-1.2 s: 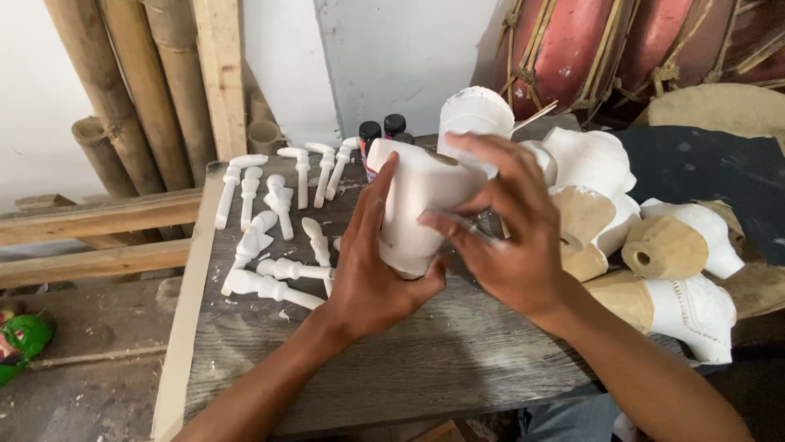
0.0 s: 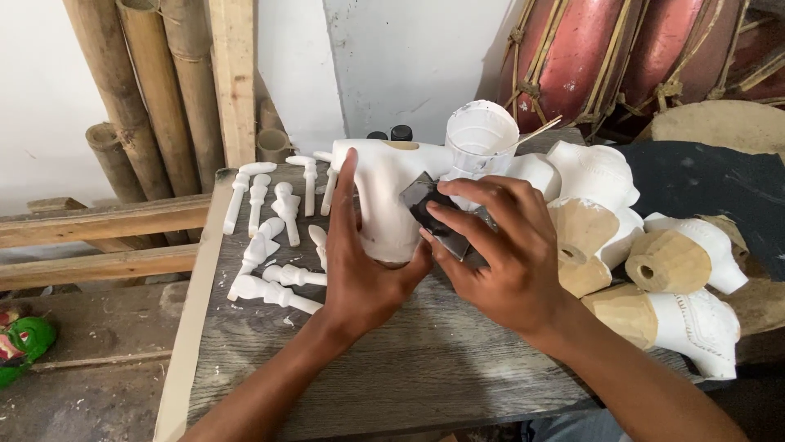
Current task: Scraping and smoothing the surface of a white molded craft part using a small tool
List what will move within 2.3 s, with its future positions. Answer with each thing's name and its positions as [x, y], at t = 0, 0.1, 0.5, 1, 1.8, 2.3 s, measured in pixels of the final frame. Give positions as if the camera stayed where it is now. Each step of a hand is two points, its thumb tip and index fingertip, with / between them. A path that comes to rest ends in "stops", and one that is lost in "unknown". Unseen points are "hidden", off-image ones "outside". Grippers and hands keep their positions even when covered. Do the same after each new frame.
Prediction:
left hand: [426, 239]/[352, 160] [429, 247]/[356, 162] [431, 249]/[365, 167] [430, 248]/[366, 169] [429, 239]/[368, 167] [433, 240]/[386, 198]
right hand: [426, 225]/[431, 206] [448, 227]/[441, 213] [448, 212]/[443, 199] [427, 222]/[435, 196] [444, 217]/[446, 207] [433, 226]/[447, 199]

